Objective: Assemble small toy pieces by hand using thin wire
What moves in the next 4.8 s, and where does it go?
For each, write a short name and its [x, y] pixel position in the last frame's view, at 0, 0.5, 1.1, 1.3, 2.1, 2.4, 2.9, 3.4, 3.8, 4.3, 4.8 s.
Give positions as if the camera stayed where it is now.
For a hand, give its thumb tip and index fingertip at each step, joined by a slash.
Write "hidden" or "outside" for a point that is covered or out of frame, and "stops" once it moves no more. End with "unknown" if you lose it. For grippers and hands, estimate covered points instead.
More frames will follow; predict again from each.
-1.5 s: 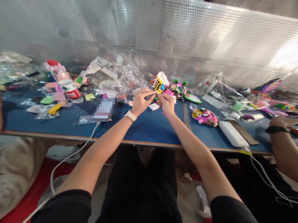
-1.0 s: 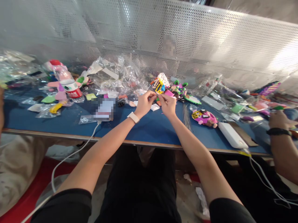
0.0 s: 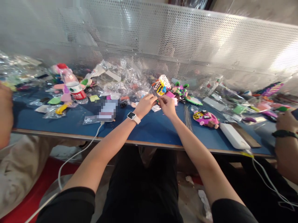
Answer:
thin wire with small brown clay piece: [158, 97] [158, 98] [156, 98] [154, 100] [164, 102] [164, 99] [158, 97] stops
left hand: [156, 101]/[157, 103] [158, 98]/[157, 101] [157, 96]/[154, 100] [154, 95]/[152, 98] [165, 113]/[163, 113] [162, 106]/[167, 105] [157, 99]/[158, 99] [158, 99]/[157, 97] [156, 103]/[158, 101] [157, 101]/[156, 103] [158, 97]/[156, 103]
right hand: [158, 98]/[158, 102] [158, 99]/[157, 101] [156, 101]/[154, 102] [154, 101]/[153, 103] [163, 95]/[162, 99] [163, 95]/[162, 98] [159, 96]/[158, 100] stops

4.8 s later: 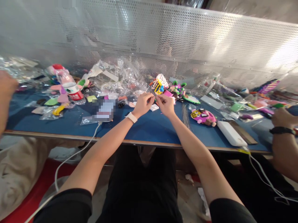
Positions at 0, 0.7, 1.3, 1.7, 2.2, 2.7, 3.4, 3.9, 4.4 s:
left hand: [156, 97]/[154, 102] [155, 98]/[154, 103] [154, 96]/[151, 101] [155, 98]/[157, 97] [155, 98]/[155, 96] [153, 100]/[155, 100] [154, 101]/[154, 100] [156, 101]/[155, 101] [154, 97]/[147, 102]
right hand: [156, 97]/[155, 99] [154, 100]/[158, 104] [154, 99]/[156, 103] [156, 95]/[158, 100] [157, 98]/[157, 101] [155, 97]/[157, 102] [156, 96]/[157, 102] [157, 97]/[156, 101] [154, 102]/[153, 105]

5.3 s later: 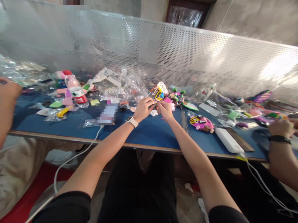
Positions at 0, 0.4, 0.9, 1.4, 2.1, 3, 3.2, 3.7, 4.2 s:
left hand: [155, 105]/[157, 103] [155, 104]/[157, 104] [155, 104]/[157, 103] [155, 107]/[156, 105] [157, 102]/[152, 108] [156, 104]/[153, 107] [157, 102]/[154, 104] [158, 109]/[161, 108] [155, 104]/[157, 105]

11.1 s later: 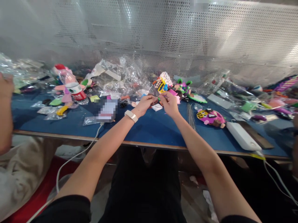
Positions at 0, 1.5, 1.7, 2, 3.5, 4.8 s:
left hand: [159, 97]/[156, 101] [161, 96]/[158, 98] [159, 93]/[157, 98] [156, 95]/[154, 98] [119, 106]/[113, 95] [144, 100]/[147, 95]

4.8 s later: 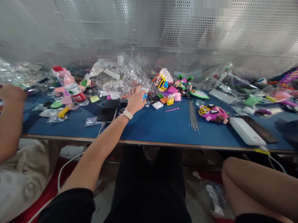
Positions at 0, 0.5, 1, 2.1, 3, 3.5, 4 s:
thin wire with small brown clay piece: hidden hidden [189, 69] [154, 97] [151, 97] [153, 98] [150, 98]
left hand: [144, 99]/[147, 94] [146, 101]/[148, 97] [149, 94]/[151, 93] [153, 98]/[153, 98] [153, 102]/[151, 93] [154, 100]/[151, 101] [150, 95]/[147, 98]

